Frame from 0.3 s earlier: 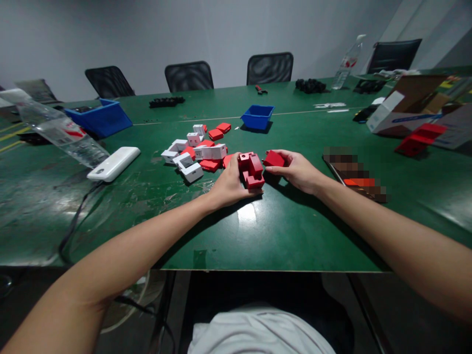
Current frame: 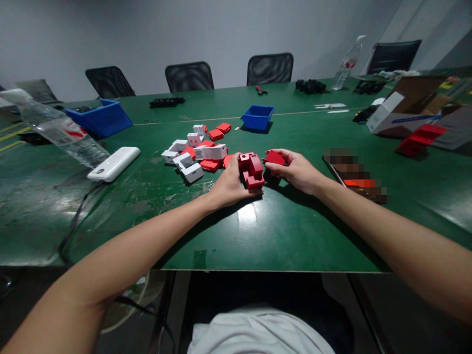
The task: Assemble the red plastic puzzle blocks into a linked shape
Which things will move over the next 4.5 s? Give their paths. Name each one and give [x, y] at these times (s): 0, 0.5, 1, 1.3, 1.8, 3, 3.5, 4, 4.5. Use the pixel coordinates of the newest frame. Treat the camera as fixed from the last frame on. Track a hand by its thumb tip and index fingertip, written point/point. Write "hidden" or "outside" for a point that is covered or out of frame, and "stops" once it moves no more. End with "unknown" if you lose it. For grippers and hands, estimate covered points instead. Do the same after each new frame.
left hand: [264, 194]/[250, 158] [264, 194]/[251, 157] [264, 196]/[254, 160] [267, 199]/[255, 166] [267, 201]/[253, 159] stops
right hand: [264, 166]/[266, 154] [265, 170]/[272, 160] [267, 173]/[272, 163] [266, 170]/[272, 161] [265, 163]/[265, 159] [265, 164]/[266, 160] [267, 159]/[267, 158] [268, 165]/[266, 154] [268, 164]/[269, 155]

